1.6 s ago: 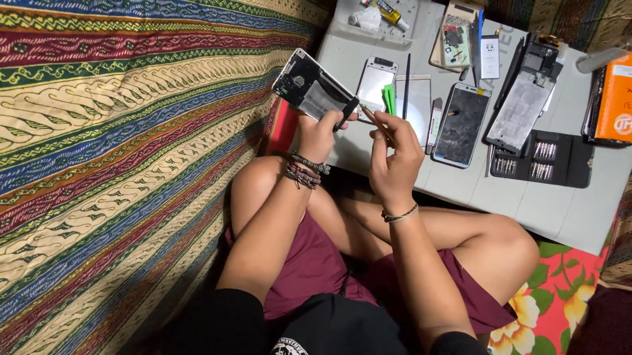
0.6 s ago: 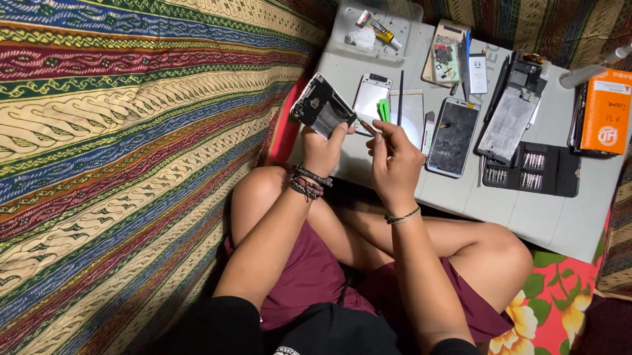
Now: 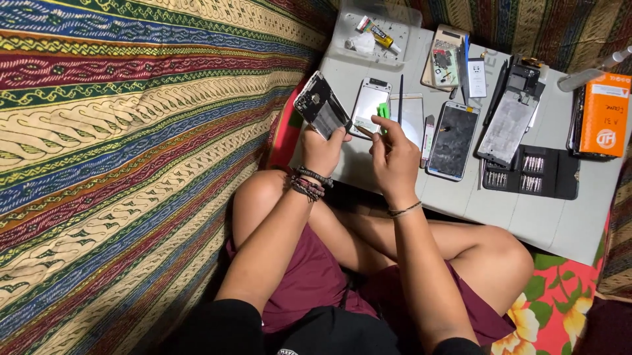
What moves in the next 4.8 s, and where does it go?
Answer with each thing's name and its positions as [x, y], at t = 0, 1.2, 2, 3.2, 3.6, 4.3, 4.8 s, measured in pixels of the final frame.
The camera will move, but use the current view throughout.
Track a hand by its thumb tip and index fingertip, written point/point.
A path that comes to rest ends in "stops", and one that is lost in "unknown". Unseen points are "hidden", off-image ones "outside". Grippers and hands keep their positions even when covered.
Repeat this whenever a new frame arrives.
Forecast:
opened black phone chassis: [322, 106] [331, 105] [333, 110] [335, 111] [333, 110] [318, 104] [320, 104]
copper precision screwdriver: [371, 136] [373, 143] [371, 144] [371, 146] [371, 144] [382, 128] [377, 129]
left hand: [343, 129]/[348, 134] [340, 131]/[345, 140] [337, 135]/[341, 145] [339, 136]/[340, 145] [340, 136]/[343, 145] [343, 122]/[349, 124] [344, 124]/[350, 127]
right hand: [379, 135]/[372, 120] [382, 139]/[380, 134] [377, 144]/[378, 137] [378, 145]/[377, 139] [384, 142]/[378, 137] [388, 127]/[386, 121] [387, 129]/[379, 123]

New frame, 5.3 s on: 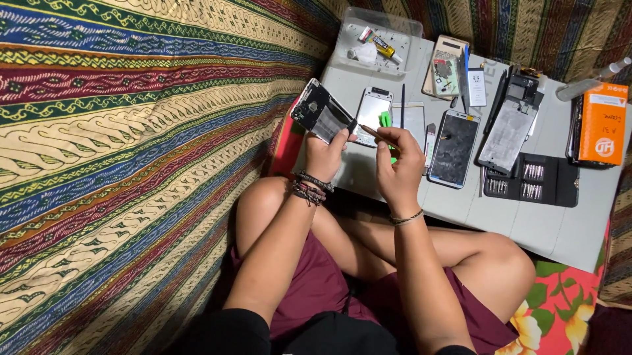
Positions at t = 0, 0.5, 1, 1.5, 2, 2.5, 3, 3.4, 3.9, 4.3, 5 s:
opened black phone chassis: [324, 112] [326, 115] [326, 112] [322, 112] [319, 112] [318, 113] [315, 110] [321, 105] [325, 110] [330, 115] [337, 99]
copper precision screwdriver: [380, 137] [379, 137] [381, 136] [382, 136] [385, 137] [386, 137] [393, 139] [392, 129] [377, 129] [382, 131] [385, 127]
left hand: [345, 132]/[351, 133] [347, 132]/[352, 135] [349, 131]/[354, 135] [347, 129]/[354, 133] [347, 128]/[352, 129] [345, 130]/[347, 126] [340, 130]/[341, 123] [331, 125]/[324, 124] [329, 130]/[307, 108] [330, 134]/[308, 111] [355, 101]/[356, 81]
right hand: [384, 139]/[380, 130] [389, 136]/[382, 132] [390, 136]/[384, 134] [389, 137]/[386, 131] [390, 138]/[388, 132] [391, 138]/[390, 131] [398, 138]/[397, 132] [399, 140]/[392, 134] [381, 143]/[373, 138] [383, 143]/[377, 137] [384, 146]/[382, 134]

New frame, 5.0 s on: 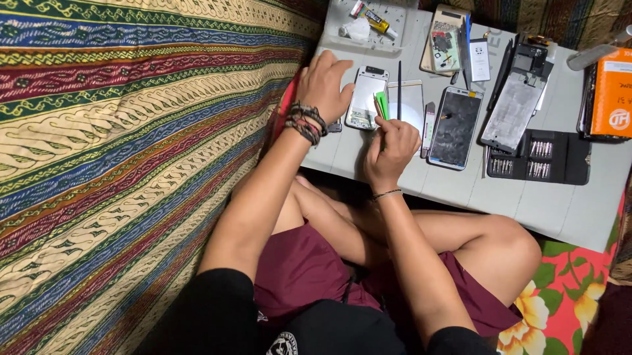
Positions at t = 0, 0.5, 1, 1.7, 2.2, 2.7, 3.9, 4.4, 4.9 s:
opened black phone chassis: [334, 120] [334, 120] [334, 120] [334, 120] [334, 120] [319, 101] [318, 81] [319, 83] [326, 89]
copper precision screwdriver: [380, 111] [380, 111] [379, 112] [382, 112] [363, 120] [361, 124] [354, 144] [351, 143] [347, 143]
left hand: [348, 85]/[349, 63] [368, 95]/[378, 89] [368, 96]/[368, 96] [361, 93]/[362, 89] [327, 104]/[300, 88] [314, 101]/[303, 93] [313, 92]/[317, 64] [306, 91]/[329, 71] [310, 95]/[329, 81]
right hand: [380, 132]/[377, 119] [383, 126]/[376, 118] [382, 127]/[375, 120] [383, 131]/[381, 119] [367, 141]/[364, 127] [367, 137]/[360, 131] [362, 155]/[362, 143] [355, 152]/[353, 144] [353, 146]/[346, 141]

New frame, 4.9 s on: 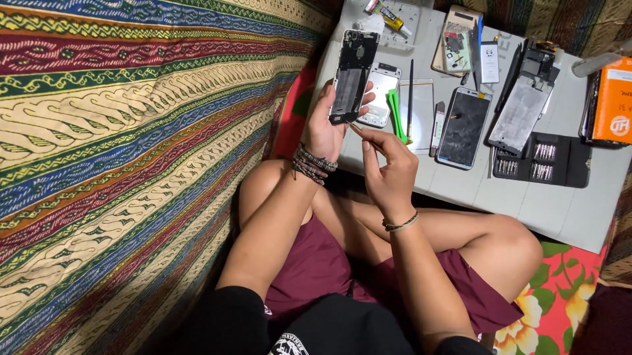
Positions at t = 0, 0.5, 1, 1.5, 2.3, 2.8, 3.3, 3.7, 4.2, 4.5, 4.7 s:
copper precision screwdriver: [364, 136] [372, 139] [371, 136] [369, 134] [366, 133] [367, 134] [371, 133] [371, 133] [362, 128] [358, 124] [365, 127]
right hand: [370, 139]/[363, 133] [368, 140]/[367, 129] [370, 135]/[369, 131] [373, 135]/[366, 125] [370, 132]/[362, 123] [370, 135]/[364, 127] [371, 138]/[370, 124] [371, 138]/[372, 125] [368, 133]/[366, 126] [369, 134]/[361, 124] [370, 127]/[371, 121]

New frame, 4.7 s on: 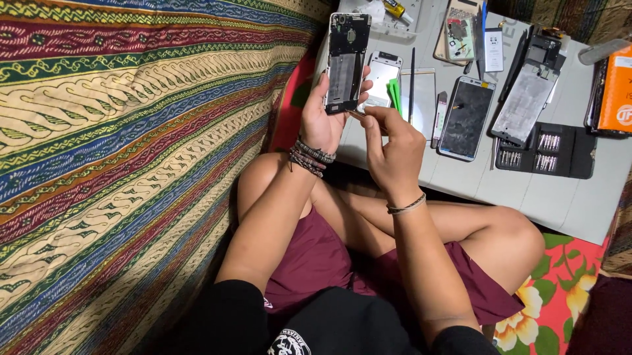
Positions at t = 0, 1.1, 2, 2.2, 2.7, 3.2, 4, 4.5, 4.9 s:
left hand: [324, 77]/[352, 60] [323, 76]/[353, 63] [320, 77]/[347, 61] [320, 76]/[347, 62] [320, 76]/[346, 61] [320, 77]/[345, 61] [318, 76]/[337, 60] stops

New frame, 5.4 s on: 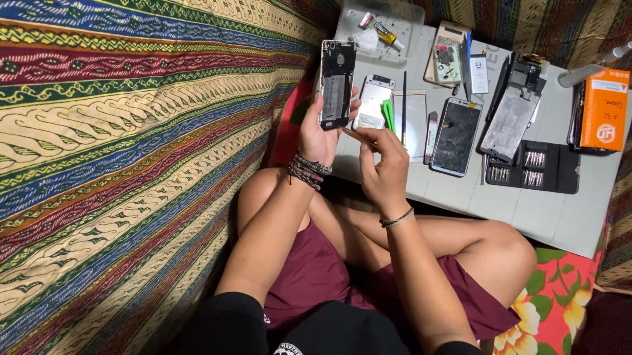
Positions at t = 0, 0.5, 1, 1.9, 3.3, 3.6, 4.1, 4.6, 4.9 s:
right hand: [365, 138]/[357, 130] [368, 136]/[358, 127] [367, 135]/[363, 128] [371, 139]/[366, 132] [373, 136]/[364, 133] [369, 136]/[364, 133] [368, 145]/[367, 138] [364, 145]/[364, 139] [356, 143]/[355, 136]

